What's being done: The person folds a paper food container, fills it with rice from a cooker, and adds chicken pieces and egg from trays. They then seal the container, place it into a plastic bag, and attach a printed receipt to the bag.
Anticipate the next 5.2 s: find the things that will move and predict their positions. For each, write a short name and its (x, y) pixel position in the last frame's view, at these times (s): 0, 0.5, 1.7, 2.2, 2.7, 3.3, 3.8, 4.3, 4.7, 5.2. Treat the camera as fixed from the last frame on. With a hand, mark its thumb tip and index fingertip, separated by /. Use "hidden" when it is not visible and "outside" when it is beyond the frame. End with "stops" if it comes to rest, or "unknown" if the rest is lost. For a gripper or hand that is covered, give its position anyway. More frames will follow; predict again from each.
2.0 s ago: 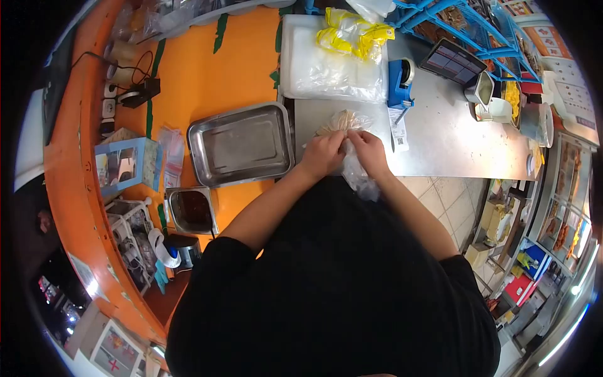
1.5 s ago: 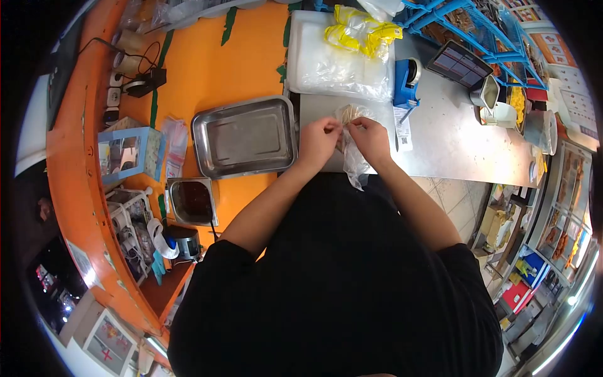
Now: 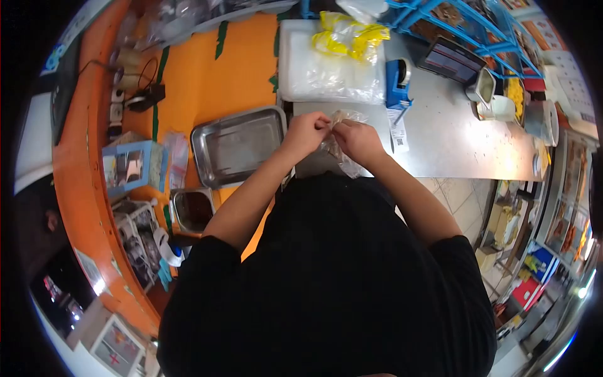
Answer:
left hand: (325, 128)/(326, 120) (328, 129)/(327, 124) (331, 132)/(329, 128) (332, 129)/(332, 127) (331, 130)/(331, 128) (333, 132)/(333, 130) (331, 131)/(330, 130) (324, 130)/(327, 130) (321, 128)/(326, 126) (384, 134)/(380, 129)
right hand: (336, 136)/(338, 134) (338, 135)/(338, 132) (340, 135)/(342, 134) (341, 134)/(344, 135) (340, 139)/(340, 133) (340, 138)/(342, 134) (341, 136)/(342, 133) (344, 137)/(336, 129) (346, 138)/(333, 130) (401, 129)/(415, 130)

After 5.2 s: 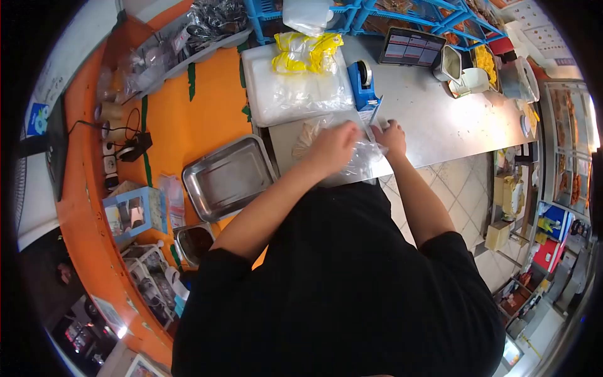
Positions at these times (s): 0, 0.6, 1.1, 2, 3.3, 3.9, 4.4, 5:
clear plastic bag of food: (320, 141) (313, 146) (294, 153) (307, 147) (298, 162) (309, 162) (309, 145) (293, 145)
short receipt with QR code: (379, 128) (404, 142) (320, 130) (318, 136) (322, 152) (323, 153) (314, 140) (292, 133)
left hand: (353, 137)/(349, 133) (305, 163)/(310, 140) (337, 159)/(341, 144) (323, 154)/(320, 136) (323, 171)/(319, 152) (324, 175)/(321, 153) (317, 157)/(309, 133) (287, 133)/(282, 120)
right hand: (377, 128)/(391, 125) (413, 146)/(411, 139) (336, 156)/(334, 160) (380, 105)/(374, 105) (316, 130)/(317, 133) (382, 99)/(381, 102) (381, 115)/(379, 123) (370, 138)/(369, 149)

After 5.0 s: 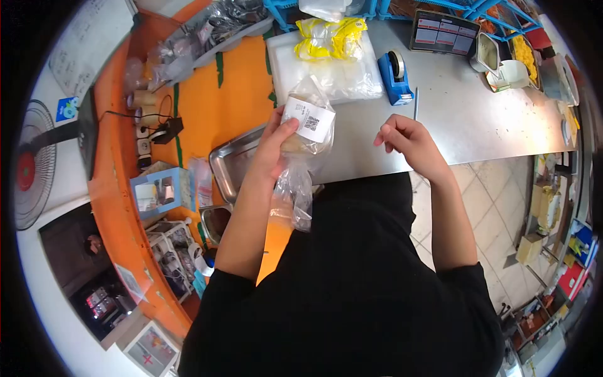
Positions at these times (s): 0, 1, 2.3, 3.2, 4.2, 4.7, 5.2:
clear plastic bag of food: (306, 132) (323, 239) (112, 290) hidden (118, 288) (118, 288) hidden
short receipt with QR code: (308, 120) (311, 221) (103, 250) hidden hidden hidden hidden
long printed receipt strip: hidden hidden hidden (204, 278) (216, 291) (242, 275) (241, 298)
left hand: (298, 120)/(297, 107) (304, 242)/(289, 215) (238, 337)/(233, 327) (217, 284)/(212, 280) (220, 292)/(220, 291) (251, 281)/(247, 272) (236, 298)/(227, 292)
right hand: (386, 127)/(386, 139) (348, 187)/(329, 145) (107, 260)/(89, 235) (225, 204)/(214, 183) (252, 266)/(244, 261) (261, 265)/(256, 260) (251, 286)/(253, 279)

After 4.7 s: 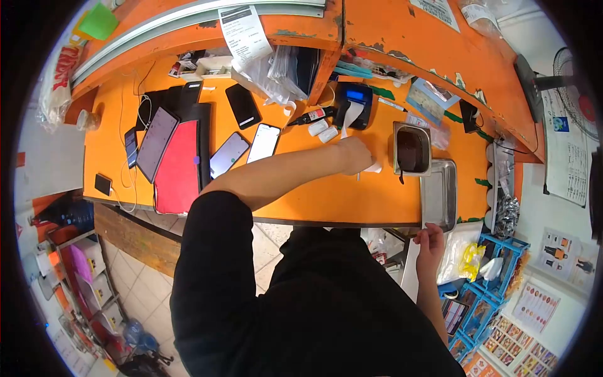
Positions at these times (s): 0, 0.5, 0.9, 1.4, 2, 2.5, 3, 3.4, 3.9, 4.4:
long printed receipt strip: (363, 156) (380, 178) (354, 188) (363, 181) (361, 166) (370, 197) (363, 198) (373, 203) (352, 201) (361, 183)
left hand: (353, 165)/(363, 162) (382, 169)/(389, 157) (352, 149)/(357, 142) (359, 156)/(365, 143) (342, 121)/(349, 115) (356, 174)/(360, 151) (360, 177)/(358, 182) (340, 173)/(334, 169) (345, 181)/(343, 178) (336, 161)/(331, 139)
right hand: (424, 232)/(426, 225) (407, 211)/(401, 206) (358, 207)/(355, 200) (390, 222)/(385, 203) (369, 191)/(360, 186) (378, 190)/(380, 198) (367, 185)/(362, 195) (381, 184)/(379, 192) (351, 178)/(348, 183) (371, 186)/(371, 181)

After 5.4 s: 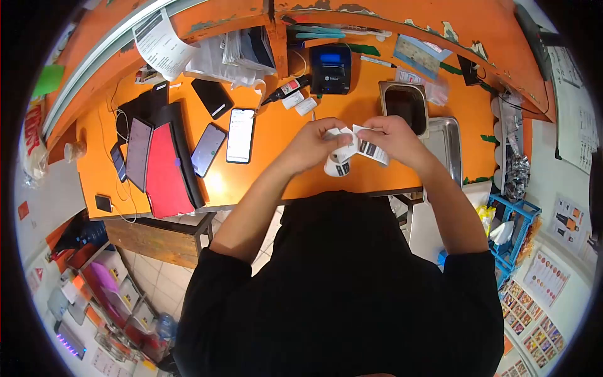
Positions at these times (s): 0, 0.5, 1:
long printed receipt strip: (367, 146) (428, 181) (446, 258)
left hand: (349, 138)/(349, 139) (397, 165)/(394, 151) (460, 237)/(459, 231)
right hand: (360, 136)/(361, 139) (439, 169)/(435, 165) (434, 281)/(426, 274)

